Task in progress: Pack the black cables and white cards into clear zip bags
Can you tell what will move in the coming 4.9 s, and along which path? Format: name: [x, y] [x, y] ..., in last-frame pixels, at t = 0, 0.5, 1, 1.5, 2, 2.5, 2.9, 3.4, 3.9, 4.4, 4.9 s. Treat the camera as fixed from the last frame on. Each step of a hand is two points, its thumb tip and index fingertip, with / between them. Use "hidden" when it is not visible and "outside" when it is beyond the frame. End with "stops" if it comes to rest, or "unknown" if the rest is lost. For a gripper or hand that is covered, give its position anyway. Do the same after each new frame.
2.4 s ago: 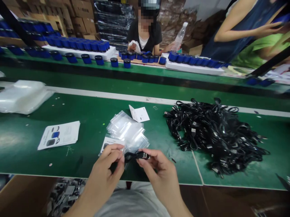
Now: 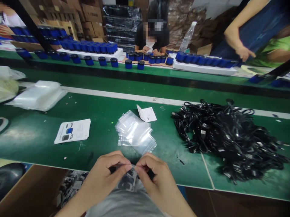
clear zip bag with white card inside: [127, 178] [73, 203] hidden hidden hidden hidden hidden hidden hidden hidden hidden
coiled black cable: [125, 178] [71, 203] hidden hidden hidden hidden hidden hidden hidden hidden hidden
clear zip bag: hidden [142, 140] [146, 149] [138, 162] [124, 156] [127, 154] [128, 152] [119, 154] [123, 158] [116, 150] [110, 139]
folded white card: hidden hidden hidden hidden hidden hidden hidden hidden [145, 115] [148, 119] [125, 174]
left hand: [130, 163]/[131, 172] [94, 181]/[89, 195] unknown
right hand: [138, 166]/[136, 174] [131, 151]/[133, 141] [146, 149]/[153, 143] [146, 162]/[143, 166] [134, 160]/[138, 167] [132, 163]/[126, 168] [134, 164]/[129, 167] [139, 160]/[135, 166] [135, 107]/[141, 105] [150, 119]/[152, 126] [122, 180]/[129, 159]

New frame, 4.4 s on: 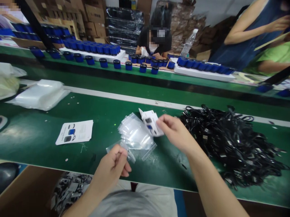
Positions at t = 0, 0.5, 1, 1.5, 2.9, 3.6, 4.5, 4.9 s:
clear zip bag: [121, 153] [114, 141] [120, 143] [127, 152] [118, 147] [127, 154] [132, 158] [133, 169]
folded white card: [153, 123] [130, 178] [137, 162] [131, 155] [121, 146] [127, 154] [132, 159] [133, 170]
coiled black cable: hidden hidden hidden hidden [141, 156] [134, 162] [132, 159] [128, 167]
left hand: [129, 152]/[127, 160] [120, 145]/[119, 154] [130, 155]/[130, 162] [134, 172]/[137, 174] [128, 156]/[129, 160] [128, 162]/[131, 169] [133, 173]/[137, 180] [137, 169]/[133, 165]
right hand: [154, 123]/[156, 129] [127, 185]/[133, 162] [144, 169]/[138, 173] [140, 162]/[141, 158] [146, 157]/[151, 157] [145, 172]/[136, 158] [141, 159]/[142, 153] [139, 167]/[139, 165]

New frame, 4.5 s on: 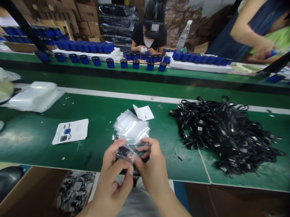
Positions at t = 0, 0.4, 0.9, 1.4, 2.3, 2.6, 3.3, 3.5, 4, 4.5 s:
clear zip bag: [126, 153] [127, 163] [127, 166] [128, 169] hidden hidden hidden hidden hidden hidden
folded white card: [126, 154] [127, 164] [127, 167] [128, 171] hidden hidden hidden hidden hidden hidden
coiled black cable: [126, 154] [122, 161] [124, 167] [126, 170] hidden hidden hidden hidden hidden hidden
clear zip bag: hidden hidden hidden [142, 143] [140, 146] [117, 162] [122, 155] [133, 156] [137, 152] [134, 151]
left hand: [127, 167]/[131, 173] [131, 163]/[127, 160] [123, 152]/[125, 159] [128, 158]/[129, 166] unknown
right hand: [135, 154]/[136, 147] [132, 161]/[133, 159] [141, 157]/[141, 166] [136, 160]/[135, 167] [145, 143]/[148, 146] [130, 160]/[125, 167] [123, 169]/[137, 176] [122, 170]/[139, 173] [133, 168]/[129, 176] [137, 166]/[129, 161]

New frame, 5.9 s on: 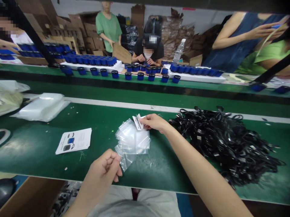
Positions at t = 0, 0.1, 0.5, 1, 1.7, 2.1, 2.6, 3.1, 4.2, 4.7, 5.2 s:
clear zip bag: [126, 157] [124, 157] [114, 135] [106, 129] [123, 145] [121, 153] [124, 150] [119, 151] [123, 162] [130, 171] [135, 177]
folded white card: [141, 122] [142, 122] [123, 156] [114, 173] [127, 161] [125, 155] [124, 149] [118, 150] [123, 162] [130, 173] [137, 180]
coiled black cable: hidden hidden hidden hidden hidden hidden hidden [137, 165] [129, 164] [125, 170] [129, 178]
left hand: [122, 154]/[119, 168] [121, 155]/[118, 169] [113, 142]/[112, 150] [101, 139]/[100, 148] [118, 152]/[120, 158] [130, 170]/[134, 173] [132, 164]/[133, 171] [129, 157]/[132, 165] [134, 174]/[138, 179] [134, 168]/[134, 169] [129, 161]/[129, 170]
right hand: [138, 118]/[141, 123] [140, 118]/[143, 123] [131, 163]/[131, 171] [106, 198]/[130, 151] [133, 169]/[128, 165] [139, 161]/[138, 161] [179, 135]/[183, 139] [146, 172]/[141, 170] [139, 165]/[136, 171] [141, 170]/[140, 164] [147, 162]/[147, 171]

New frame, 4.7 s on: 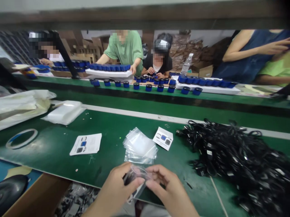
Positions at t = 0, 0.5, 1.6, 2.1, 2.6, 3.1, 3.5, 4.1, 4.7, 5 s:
clear zip bag: [135, 181] [140, 187] [138, 195] hidden hidden hidden hidden hidden hidden hidden
folded white card: [135, 183] [142, 190] [139, 196] hidden hidden hidden hidden hidden hidden hidden
coiled black cable: [131, 178] [135, 187] [132, 195] hidden hidden hidden hidden hidden hidden hidden
clear zip bag: hidden hidden hidden [147, 153] [135, 178] [137, 186] [137, 171] [138, 168] [139, 167] [136, 169]
left hand: [139, 178]/[139, 179] [135, 170]/[135, 179] [138, 176]/[139, 183] unknown
right hand: [147, 180]/[145, 174] [152, 173]/[152, 182] [143, 176]/[144, 185] [152, 154]/[155, 152] [146, 182]/[147, 190] [143, 188]/[141, 193] [145, 178]/[150, 188] [139, 185]/[148, 192] [146, 182]/[146, 191] [161, 153]/[164, 150]

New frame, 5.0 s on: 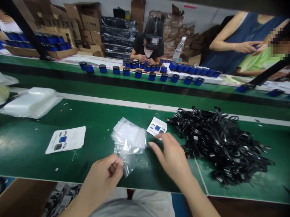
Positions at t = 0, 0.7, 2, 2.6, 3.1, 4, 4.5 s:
clear zip bag: [126, 160] [124, 138] [131, 141] [143, 145] [139, 146] [133, 134] [138, 137]
folded white card: [157, 127] [132, 170] [142, 174] [145, 180] [142, 182] [136, 170] [138, 166]
left hand: [122, 163]/[119, 174] [117, 149]/[118, 156] [122, 154]/[123, 161] [128, 160]/[130, 167] [125, 157]/[126, 166] [122, 147]/[123, 152] [127, 156]/[130, 162]
right hand: [151, 142]/[154, 139] [138, 176]/[136, 172] [143, 177]/[139, 181] [146, 184]/[142, 187] [145, 180]/[139, 185] [137, 179]/[131, 173] [143, 175]/[138, 168]

